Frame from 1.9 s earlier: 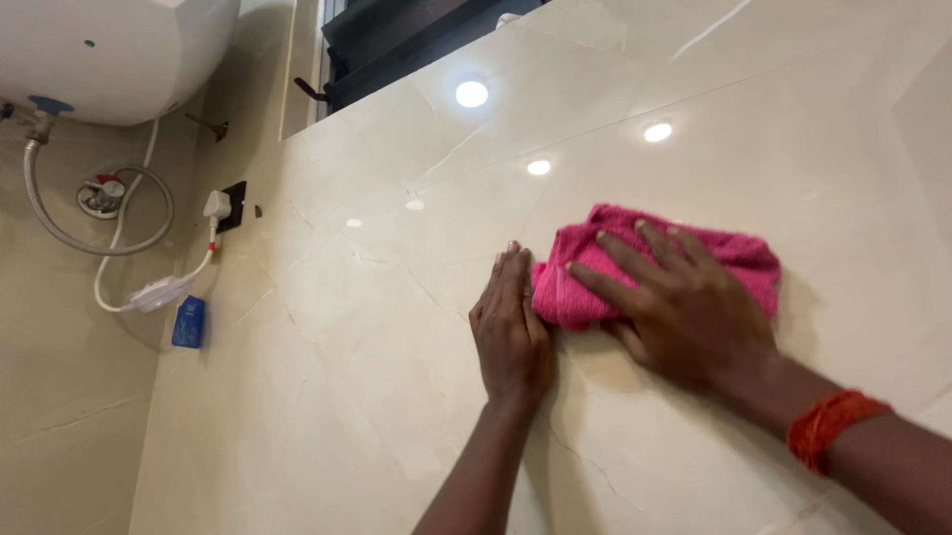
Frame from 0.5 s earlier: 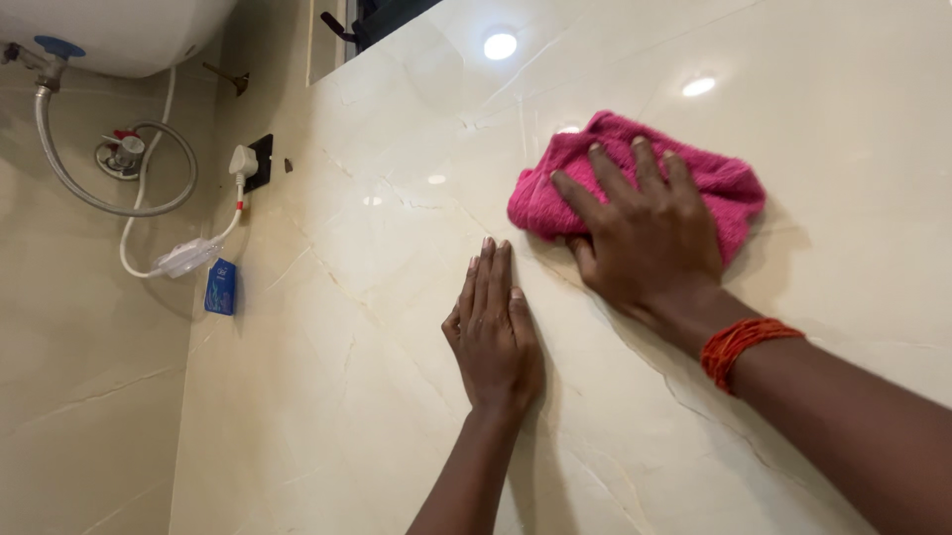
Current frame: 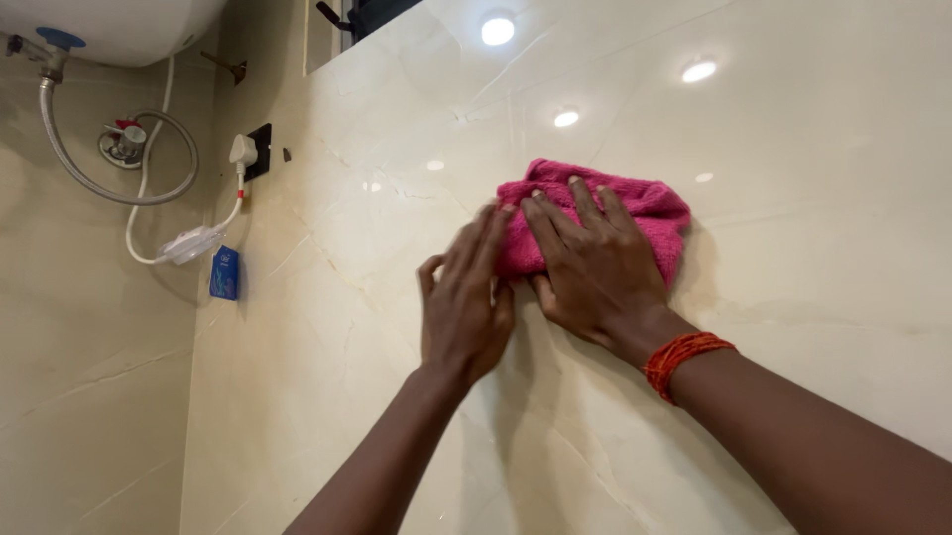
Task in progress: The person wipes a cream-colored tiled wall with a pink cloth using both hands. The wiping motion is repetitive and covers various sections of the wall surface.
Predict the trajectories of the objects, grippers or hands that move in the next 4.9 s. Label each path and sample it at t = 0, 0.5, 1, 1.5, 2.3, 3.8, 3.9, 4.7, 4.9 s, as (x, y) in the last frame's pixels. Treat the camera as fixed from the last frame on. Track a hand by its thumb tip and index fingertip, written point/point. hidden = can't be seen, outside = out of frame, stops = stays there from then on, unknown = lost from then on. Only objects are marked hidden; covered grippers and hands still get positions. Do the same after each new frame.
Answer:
pink cloth: (595, 223) (578, 264) (592, 294) (681, 308) outside outside outside outside outside
left hand: (498, 285)/(500, 207) (545, 334)/(506, 286) (584, 388)/(545, 364) (693, 413)/(638, 385) outside outside outside outside outside
right hand: (542, 272)/(530, 196) (548, 321)/(505, 276) (566, 383)/(531, 344) (699, 399)/(621, 374) outside outside outside outside outside

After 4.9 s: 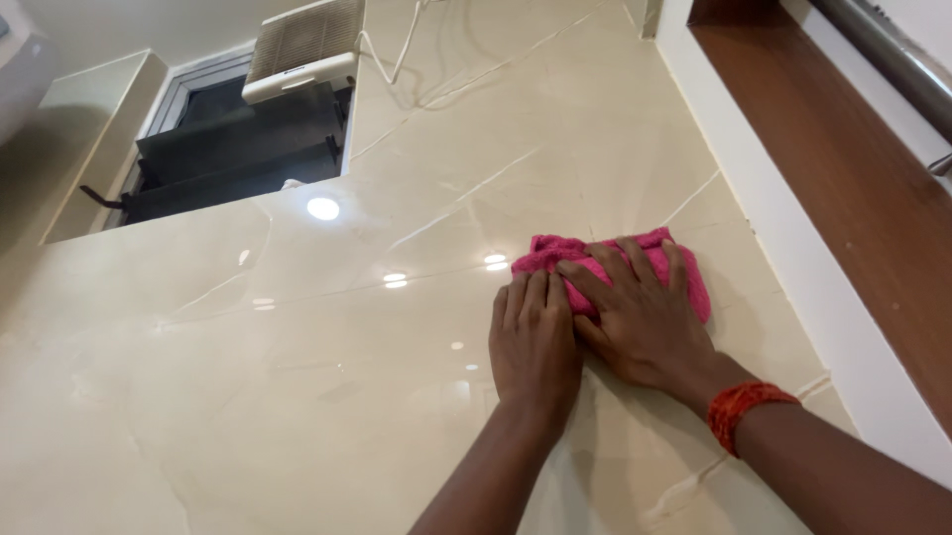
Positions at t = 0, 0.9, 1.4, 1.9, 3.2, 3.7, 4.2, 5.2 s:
pink cloth: (613, 276) (652, 177) (678, 228) (702, 297) outside outside outside outside
left hand: (557, 327)/(555, 276) (619, 227)/(600, 179) (647, 262)/(630, 214) (672, 346)/(650, 283) outside outside outside outside
right hand: (569, 322)/(568, 262) (614, 212)/(615, 164) (650, 266)/(644, 213) (709, 341)/(676, 275) outside outside outside outside

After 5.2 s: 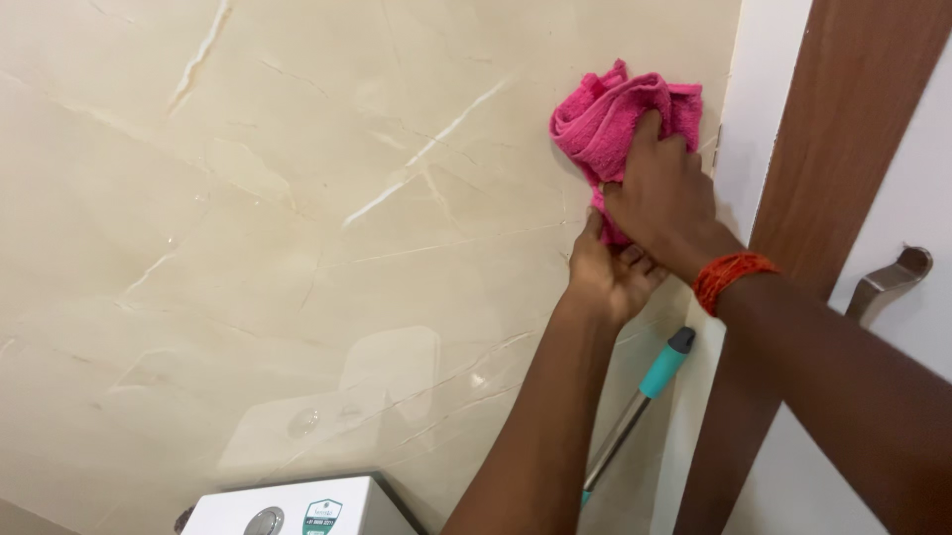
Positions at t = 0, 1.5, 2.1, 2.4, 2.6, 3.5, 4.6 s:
pink cloth: (625, 137) (376, 170) (189, 199) (120, 216) (85, 218) outside outside
left hand: (594, 209)/(643, 211) (355, 231)/(397, 229) (179, 258)/(232, 256) (117, 271)/(169, 268) (85, 277)/(137, 273) outside (25, 372)/(9, 369)
right hand: (609, 186)/(647, 135) (321, 193)/(371, 183) (128, 227)/(181, 219) (56, 244)/(115, 237) (15, 248)/(79, 239) outside (4, 376)/outside

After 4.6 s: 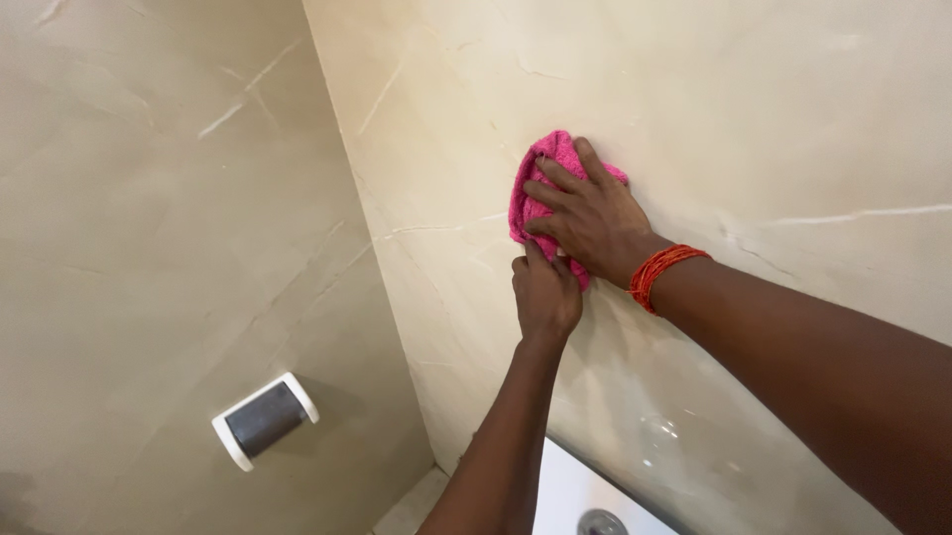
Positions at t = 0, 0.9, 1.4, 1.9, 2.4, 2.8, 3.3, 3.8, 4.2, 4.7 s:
pink cloth: (564, 205) (940, 325) outside hidden hidden hidden hidden hidden hidden hidden
left hand: (561, 255)/(537, 239) (936, 400)/(837, 357) outside unknown
right hand: (563, 254)/(532, 232) (951, 398)/(883, 367) outside unknown

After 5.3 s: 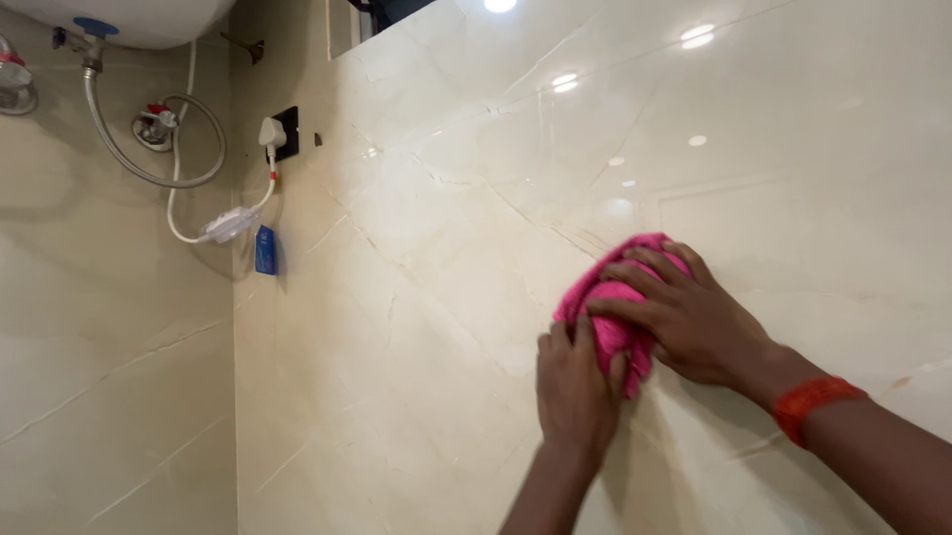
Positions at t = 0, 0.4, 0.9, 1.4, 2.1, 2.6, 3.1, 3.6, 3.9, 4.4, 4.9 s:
pink cloth: (620, 303) (688, 321) (636, 200) (778, 289) (799, 164) (772, 135) (874, 213) outside (943, 173) outside outside
left hand: (620, 359)/(587, 316) (675, 380)/(642, 330) (623, 255)/(597, 207) (747, 361)/(722, 298) (741, 232)/(731, 175) (712, 190)/(707, 129) (813, 266)/(777, 183) (818, 237)/(750, 173) (806, 233)/(758, 173) (802, 234)/(751, 175) (837, 277)/(806, 209)
right hand: (645, 327)/(589, 298) (728, 348)/(654, 312) (648, 244)/(607, 199) (799, 323)/(747, 284) (801, 201)/(764, 149) (749, 178)/(731, 113) (815, 269)/(796, 182) (944, 91)/(902, 31) (906, 225)/(874, 176) (950, 124)/(932, 51) (940, 291)/(913, 228)

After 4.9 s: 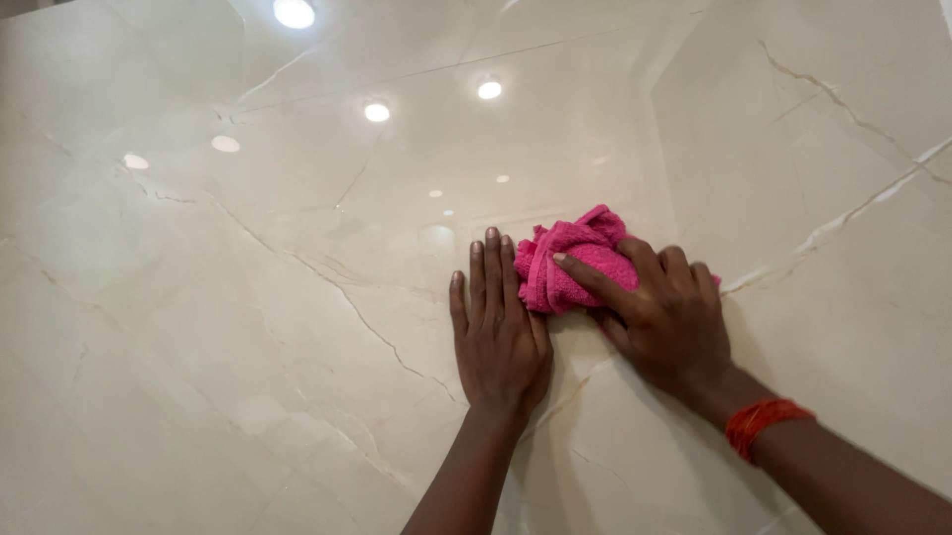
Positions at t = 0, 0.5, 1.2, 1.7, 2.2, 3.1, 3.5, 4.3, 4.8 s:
pink cloth: (602, 266) (659, 153) (757, 191) (821, 192) (860, 97) (898, 54) (925, 127) outside outside
left hand: (527, 299)/(500, 238) (538, 293)/(504, 236) (645, 195)/(631, 148) (680, 186)/(663, 131) (772, 165)/(745, 108) (778, 169)/(755, 110) (794, 198)/(770, 138) (816, 252)/(788, 193) (821, 279)/(792, 217)
right hand: (591, 307)/(566, 254) (624, 181)/(616, 131) (733, 226)/(701, 187) (801, 235)/(774, 190) (844, 133)/(806, 87) (892, 106)/(847, 41) (921, 177)/(873, 116) outside/(916, 221) outside/(932, 351)

